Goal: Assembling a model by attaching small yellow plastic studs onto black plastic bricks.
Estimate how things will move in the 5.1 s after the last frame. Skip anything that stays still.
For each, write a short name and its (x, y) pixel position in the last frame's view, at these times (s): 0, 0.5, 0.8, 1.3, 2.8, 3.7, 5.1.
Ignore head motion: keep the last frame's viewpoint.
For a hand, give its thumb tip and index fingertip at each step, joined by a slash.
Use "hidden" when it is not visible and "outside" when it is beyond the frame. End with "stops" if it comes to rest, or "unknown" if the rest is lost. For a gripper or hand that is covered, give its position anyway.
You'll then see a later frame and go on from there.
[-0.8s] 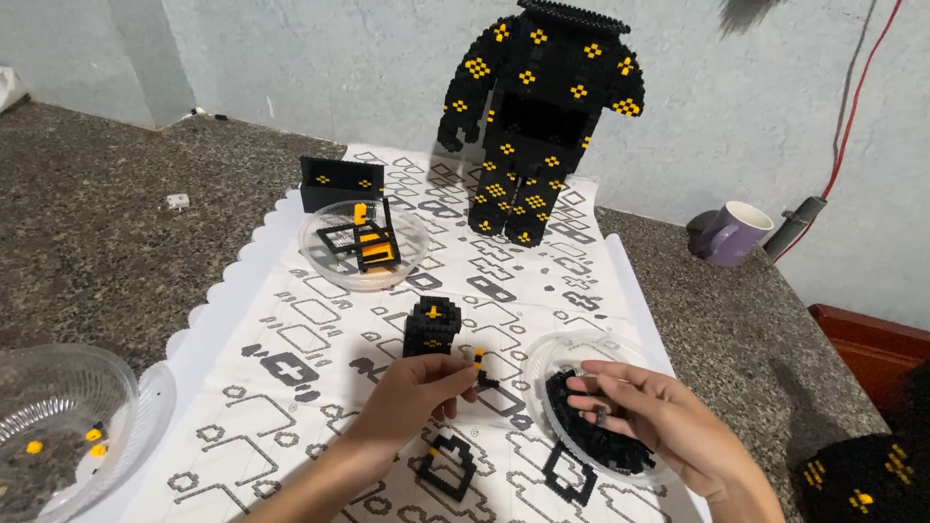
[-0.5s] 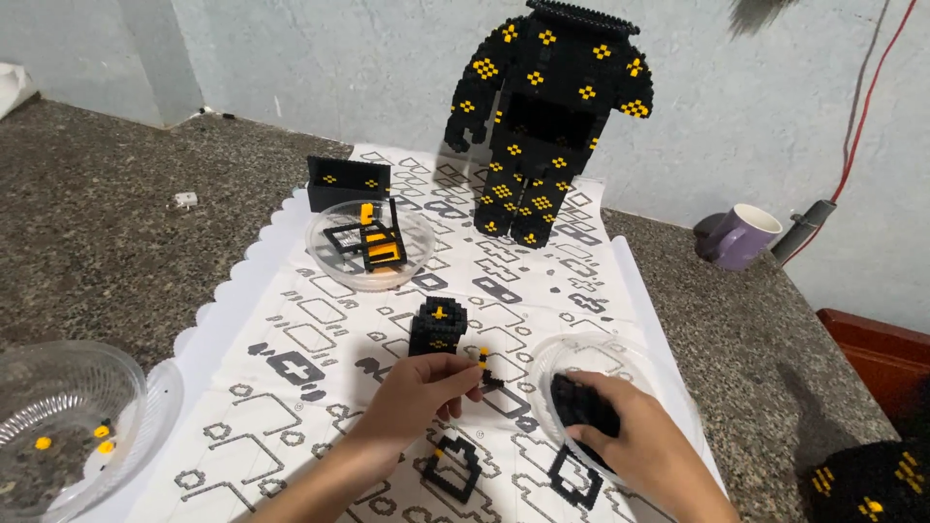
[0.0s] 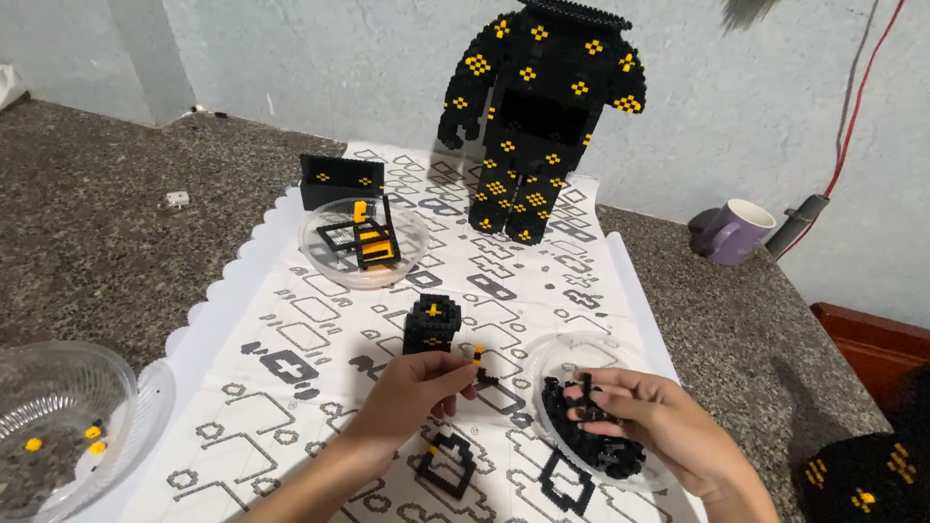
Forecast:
small black and yellow brick assembly: (480, 368) (481, 368) (481, 366) (480, 364) hidden (499, 395) (477, 385)
handful of small black bricks: (590, 402) (602, 401) (602, 403) (606, 399) (531, 398) hidden (487, 408)
left hand: (472, 371)/(481, 380) (474, 369)/(481, 383) (472, 370)/(481, 382) (474, 370)/(481, 381) (498, 383)/(504, 407) (494, 388)/(507, 402) (474, 398)/(477, 375)
right hand: (596, 393)/(573, 377) (615, 378)/(574, 372) (618, 376)/(577, 368) (613, 396)/(578, 363) (532, 424)/(532, 388) (504, 412)/(499, 393) (494, 414)/(484, 402)

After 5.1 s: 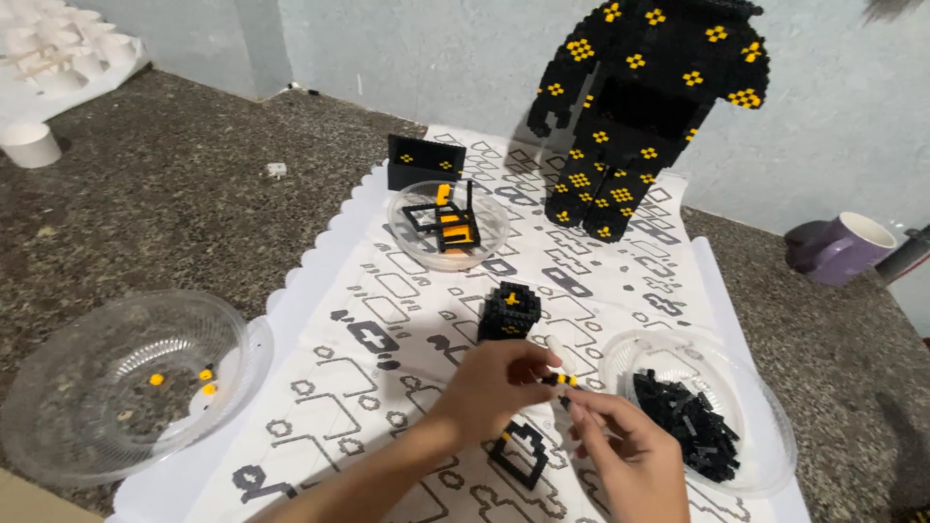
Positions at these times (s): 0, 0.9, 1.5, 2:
small black and yellow brick assembly: (559, 379) (575, 372) stops
left hand: (557, 392)/(560, 369) (566, 375)/(563, 367) (568, 380)/(568, 374) (571, 389)/(573, 375)
right hand: (575, 411)/(563, 397) (570, 416)/(562, 396) (583, 409)/(574, 395) (589, 407)/(584, 389)

